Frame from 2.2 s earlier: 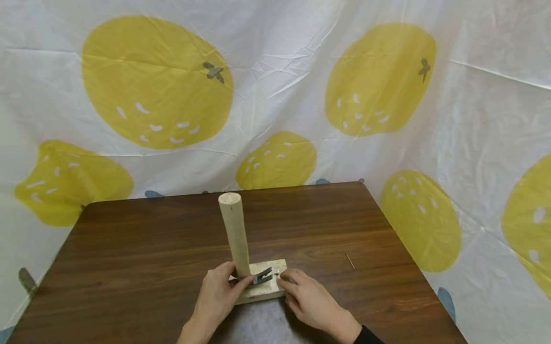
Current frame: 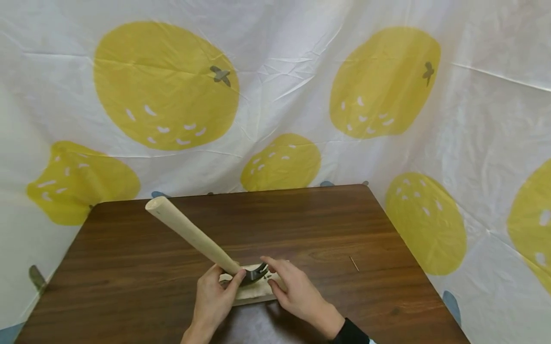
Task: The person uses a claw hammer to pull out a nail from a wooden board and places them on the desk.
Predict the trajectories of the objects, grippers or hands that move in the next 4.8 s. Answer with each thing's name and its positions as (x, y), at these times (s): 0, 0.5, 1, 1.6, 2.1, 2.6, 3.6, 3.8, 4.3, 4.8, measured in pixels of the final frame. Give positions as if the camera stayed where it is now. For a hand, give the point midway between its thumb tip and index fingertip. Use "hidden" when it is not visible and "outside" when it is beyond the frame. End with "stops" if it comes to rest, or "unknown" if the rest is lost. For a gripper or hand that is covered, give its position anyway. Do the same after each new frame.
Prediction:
claw hammer with wooden handle: (207, 247) (208, 247) (212, 247) (215, 247) (215, 246) (220, 245) (228, 245) (229, 245) (233, 246) (237, 245)
right hand: (263, 262) (256, 271) (258, 270) (258, 270) (263, 263) (279, 258) (328, 250) (332, 252) (339, 254) (344, 253)

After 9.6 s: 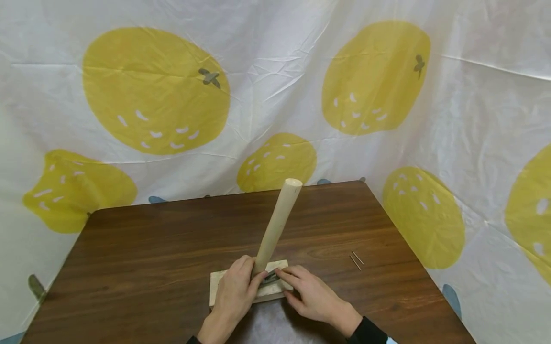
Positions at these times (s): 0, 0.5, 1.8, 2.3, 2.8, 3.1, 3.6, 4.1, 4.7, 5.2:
claw hammer with wooden handle: (271, 237) (271, 238) (252, 240) (252, 240) (239, 237) (230, 238) (224, 239) (216, 240) stops
left hand: (261, 262) (262, 262) (261, 261) (260, 259) (255, 258) (253, 257) (251, 256) stops
right hand: (275, 274) (276, 274) (275, 272) (275, 272) (277, 267) (278, 264) (278, 263) (273, 261) (265, 266) (265, 263)

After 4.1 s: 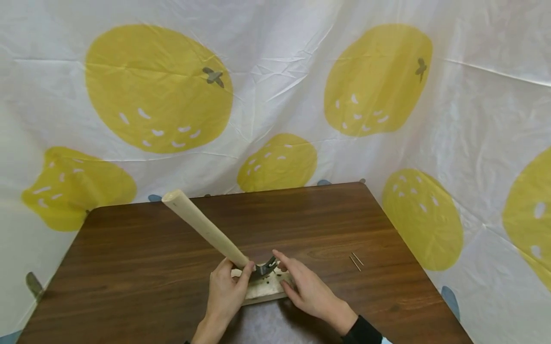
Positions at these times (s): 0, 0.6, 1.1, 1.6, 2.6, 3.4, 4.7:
claw hammer with wooden handle: (218, 239) (216, 240) (218, 240) (220, 239) (244, 238) (253, 241) (254, 244)
left hand: (250, 256) (249, 257) (249, 257) (250, 257) (259, 260) (261, 262) (263, 264)
right hand: (274, 261) (266, 265) (266, 263) (268, 262) (303, 252) (322, 259) (335, 252)

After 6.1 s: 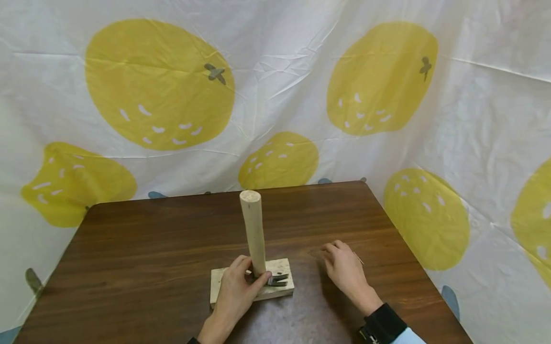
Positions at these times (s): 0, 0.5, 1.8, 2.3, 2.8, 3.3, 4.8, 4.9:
right hand: (315, 248) (309, 252) (296, 259) (292, 259) (281, 257) (269, 259) (255, 266) (255, 266)

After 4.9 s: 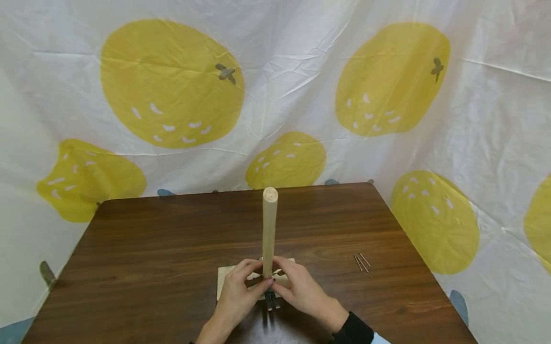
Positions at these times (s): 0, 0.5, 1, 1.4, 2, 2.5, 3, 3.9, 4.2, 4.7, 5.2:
claw hammer with wooden handle: (269, 245) (268, 243) (267, 242) (267, 242) (266, 243) (268, 240) (279, 238) (310, 231) (316, 229) (320, 234) (320, 242)
left hand: (268, 266) (266, 266) (266, 266) (266, 267) (265, 266) (267, 267) (275, 267) (255, 268) (247, 267) (240, 266) (236, 267)
right hand: (262, 264) (261, 263) (261, 263) (261, 263) (261, 262) (262, 263) (271, 263) (300, 254) (308, 254) (315, 259) (318, 268)

